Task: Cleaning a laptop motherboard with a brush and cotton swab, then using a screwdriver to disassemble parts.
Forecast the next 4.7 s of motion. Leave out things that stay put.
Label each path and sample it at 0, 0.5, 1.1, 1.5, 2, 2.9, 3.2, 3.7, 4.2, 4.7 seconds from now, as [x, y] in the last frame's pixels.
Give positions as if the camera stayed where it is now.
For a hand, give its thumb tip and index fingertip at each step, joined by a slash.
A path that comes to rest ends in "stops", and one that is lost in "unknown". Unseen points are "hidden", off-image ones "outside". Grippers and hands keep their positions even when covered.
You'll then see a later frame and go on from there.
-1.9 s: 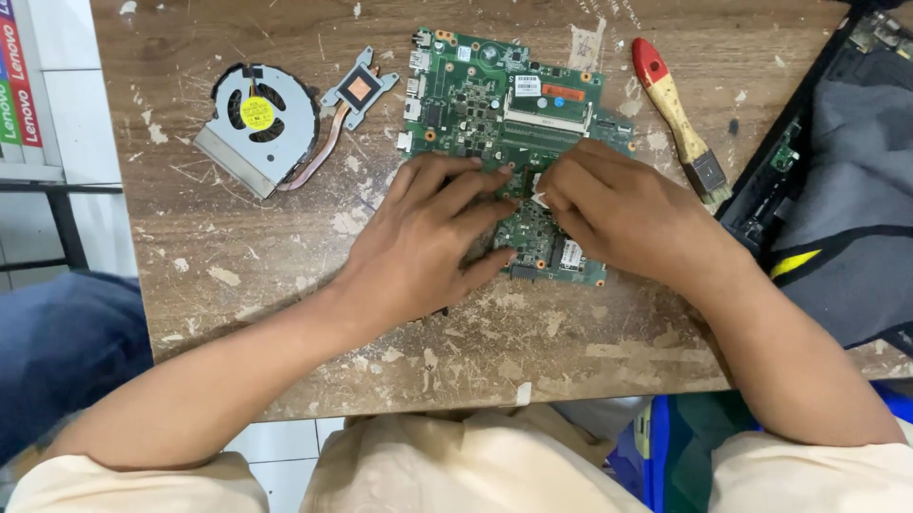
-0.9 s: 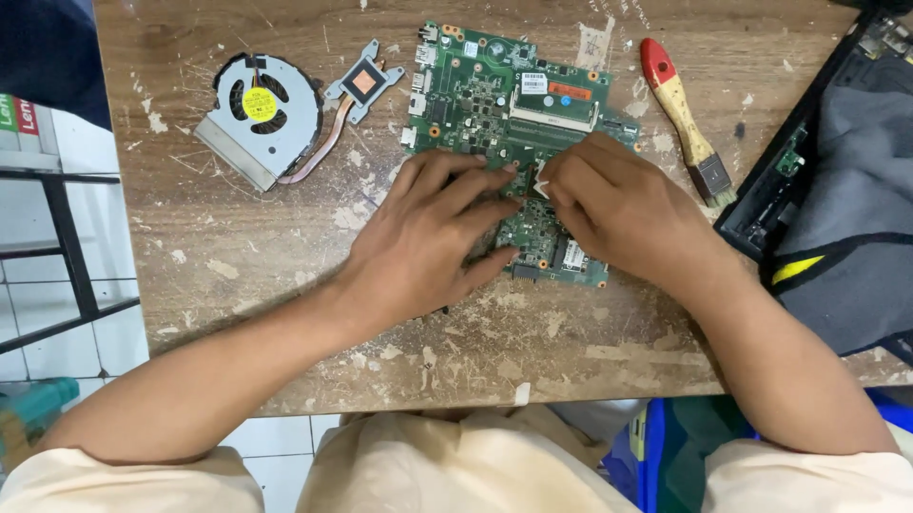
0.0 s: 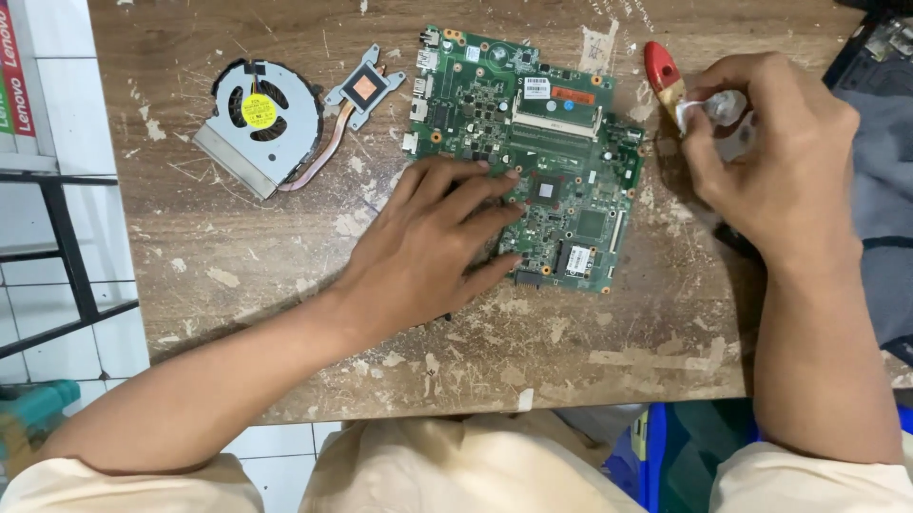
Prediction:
crumpled white tissue: [713, 110] [757, 86] stops
wooden brush with red-tipped handle: [673, 97] [673, 97] [725, 144] [673, 162] [642, 183] [602, 179] [600, 187] [648, 141] [595, 166] [621, 188]
right hand: [707, 106]/[714, 87] [682, 139]/[718, 105] [678, 141]/[690, 135] [594, 181]/[600, 157] [572, 202]/[579, 183] [544, 204]/[554, 178] [544, 194]/[561, 163] [561, 174]/[579, 160] [553, 189]/[564, 180] [555, 194]/[562, 190]

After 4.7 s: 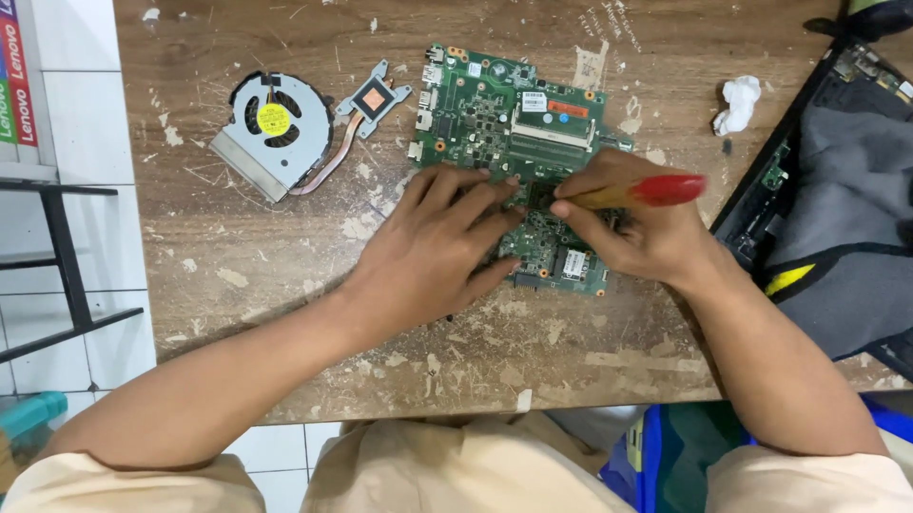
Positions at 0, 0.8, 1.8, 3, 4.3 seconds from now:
wooden brush with red-tipped handle: [616, 195] [596, 199] [642, 178] [652, 189] [640, 194]
left hand: [517, 264]/[517, 219] [517, 264]/[512, 224] [518, 265]/[510, 224] [538, 282]/[540, 199] [539, 282]/[536, 202]
right hand: [555, 201]/[562, 197] [559, 213]/[566, 205] [572, 188]/[575, 176] [590, 177]/[587, 161] [579, 197]/[572, 175]

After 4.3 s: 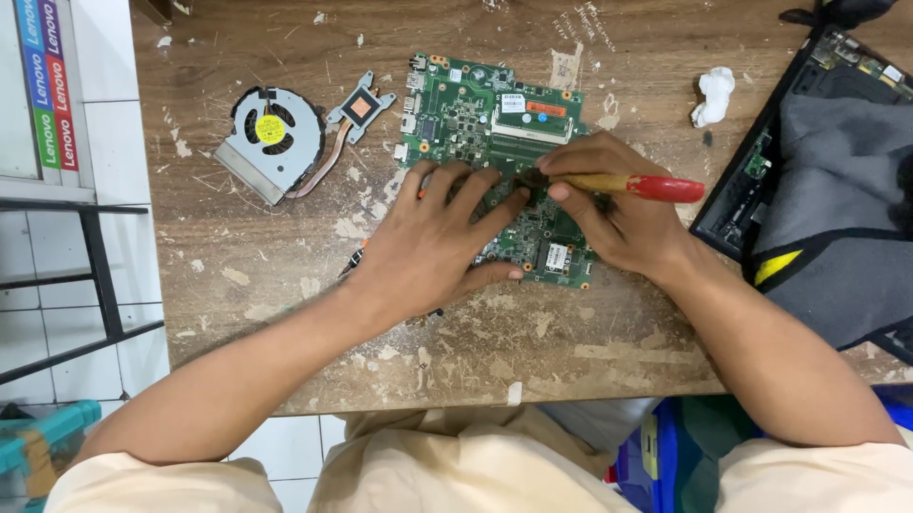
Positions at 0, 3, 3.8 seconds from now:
wooden brush with red-tipped handle: [611, 184] [605, 191] [604, 214]
left hand: [523, 275]/[516, 196] outside/[513, 9] [519, 185]/[527, 167]
right hand: [552, 189]/[546, 169] [550, 210]/[539, 191] [549, 213]/[544, 204]

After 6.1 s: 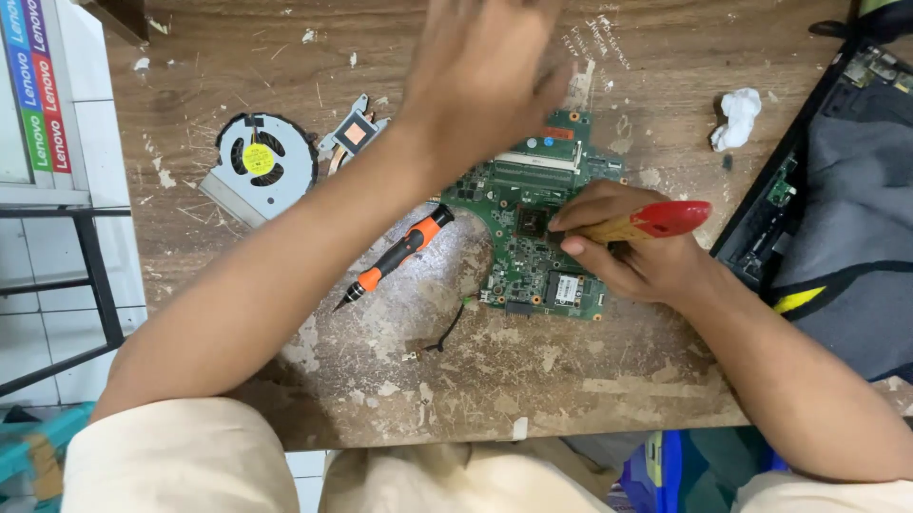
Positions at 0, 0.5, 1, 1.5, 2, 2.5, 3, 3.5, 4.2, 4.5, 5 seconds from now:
wooden brush with red-tipped handle: [622, 228] [616, 237] [614, 265] [605, 266] [598, 289] [598, 275] [602, 263] [605, 251] [607, 260] [607, 278] [605, 258]
left hand: [542, 41]/[535, 31] [553, 144]/[537, 116] stops
right hand: [568, 245]/[553, 224] [557, 236]/[556, 221] [544, 254]/[548, 238] [545, 265]/[541, 244] [537, 276]/[543, 246] [540, 259]/[543, 233] [544, 272]/[537, 247] [546, 267]/[545, 232] [552, 256]/[556, 251] [537, 277]/[534, 250] [547, 264]/[548, 254]

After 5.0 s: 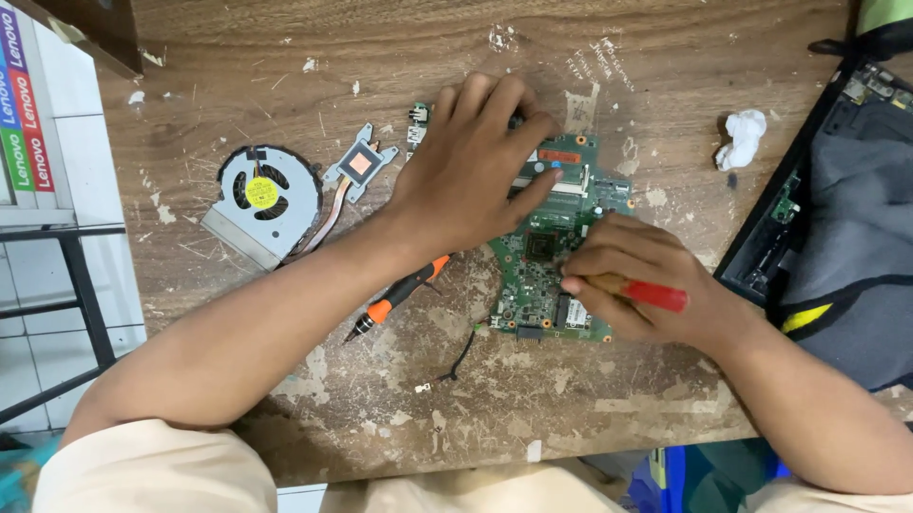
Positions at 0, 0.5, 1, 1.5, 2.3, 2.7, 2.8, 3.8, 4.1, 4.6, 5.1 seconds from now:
wooden brush with red-tipped handle: [618, 285] [640, 286] [640, 277] [640, 276] [641, 272] [645, 278] [663, 278] [651, 265] [641, 271] [651, 268] [640, 281]
right hand: [560, 291]/[560, 281] [571, 273]/[562, 250] [565, 263]/[562, 247] [575, 277]/[557, 268] [574, 256]/[571, 245] [582, 271]/[573, 263] [593, 264]/[581, 256] [582, 254]/[575, 235] [579, 274]/[567, 252] [581, 271]/[568, 254] [574, 275]/[557, 261]

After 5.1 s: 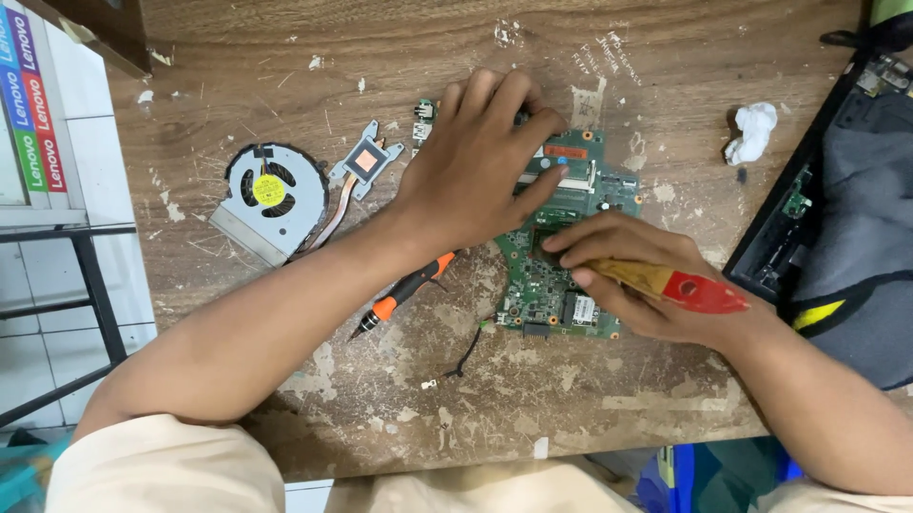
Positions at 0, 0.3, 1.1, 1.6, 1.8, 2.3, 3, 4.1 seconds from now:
wooden brush with red-tipped handle: [646, 278] [657, 267] [646, 261] [649, 246] [641, 264] [641, 238] [649, 256] [646, 263]
right hand: [580, 272]/[563, 259] [585, 270]/[573, 257] [578, 265]/[569, 250] [586, 255]/[588, 240] [573, 274]/[563, 252] [585, 247]/[599, 258] [584, 255]/[579, 242] [573, 265]/[565, 239]

